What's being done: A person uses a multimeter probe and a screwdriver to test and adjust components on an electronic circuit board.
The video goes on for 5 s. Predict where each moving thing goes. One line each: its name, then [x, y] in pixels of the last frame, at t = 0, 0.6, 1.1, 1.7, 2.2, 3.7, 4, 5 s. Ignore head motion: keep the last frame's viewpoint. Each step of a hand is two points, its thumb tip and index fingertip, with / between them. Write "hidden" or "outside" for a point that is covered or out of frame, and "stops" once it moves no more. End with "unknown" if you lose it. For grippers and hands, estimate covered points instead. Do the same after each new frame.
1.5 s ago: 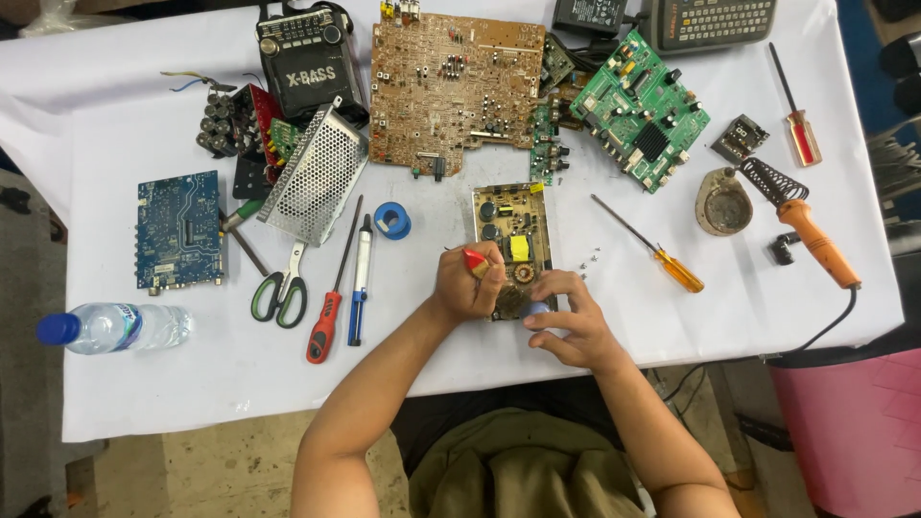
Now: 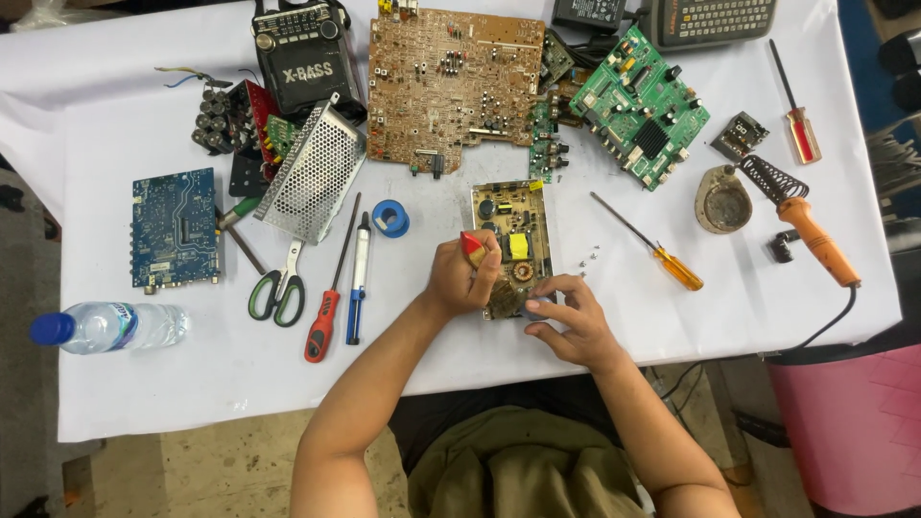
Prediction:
stubby blue-handled screwdriver: [537, 308] [536, 311] [533, 306] [538, 306] [534, 306] [541, 294] [542, 293] [619, 259]
right hand: [526, 325]/[529, 305] [532, 330]/[529, 311] [542, 320]/[523, 307] [540, 325]/[530, 305] [533, 329]/[523, 313] [538, 309]/[541, 295] [543, 309]/[546, 296] [622, 269]/[647, 255]

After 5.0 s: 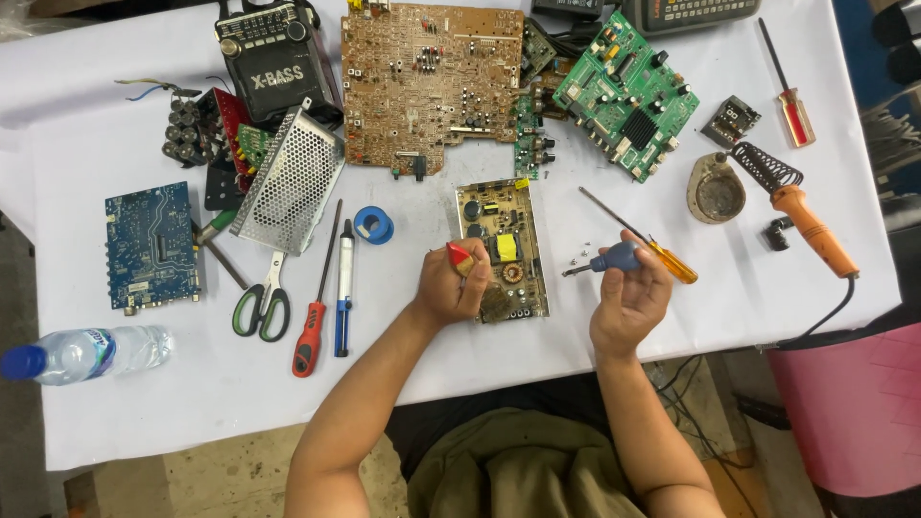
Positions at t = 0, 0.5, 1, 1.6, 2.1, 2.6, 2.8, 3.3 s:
stubby blue-handled screwdriver: [610, 260] [617, 249] [618, 251] [569, 287] [532, 306] [512, 316] [499, 326] [507, 319]
wooden brush with red-tipped handle: [463, 263] [464, 264] [464, 264] [487, 272] [453, 260] [454, 259] [454, 258] [449, 249]
left hand: [488, 263]/[486, 275] [488, 262]/[487, 276] [489, 264]/[487, 270] [508, 276]/[501, 275] [476, 256]/[476, 274] [477, 256]/[474, 269] [475, 257]/[476, 265] [467, 248]/[472, 248]
right hand: [614, 270]/[639, 255] [619, 254]/[641, 241] [622, 253]/[645, 242] [573, 298]/[589, 282] [521, 324]/[533, 307] [507, 334]/[513, 326] [494, 343]/[489, 327] [511, 322]/[489, 324]

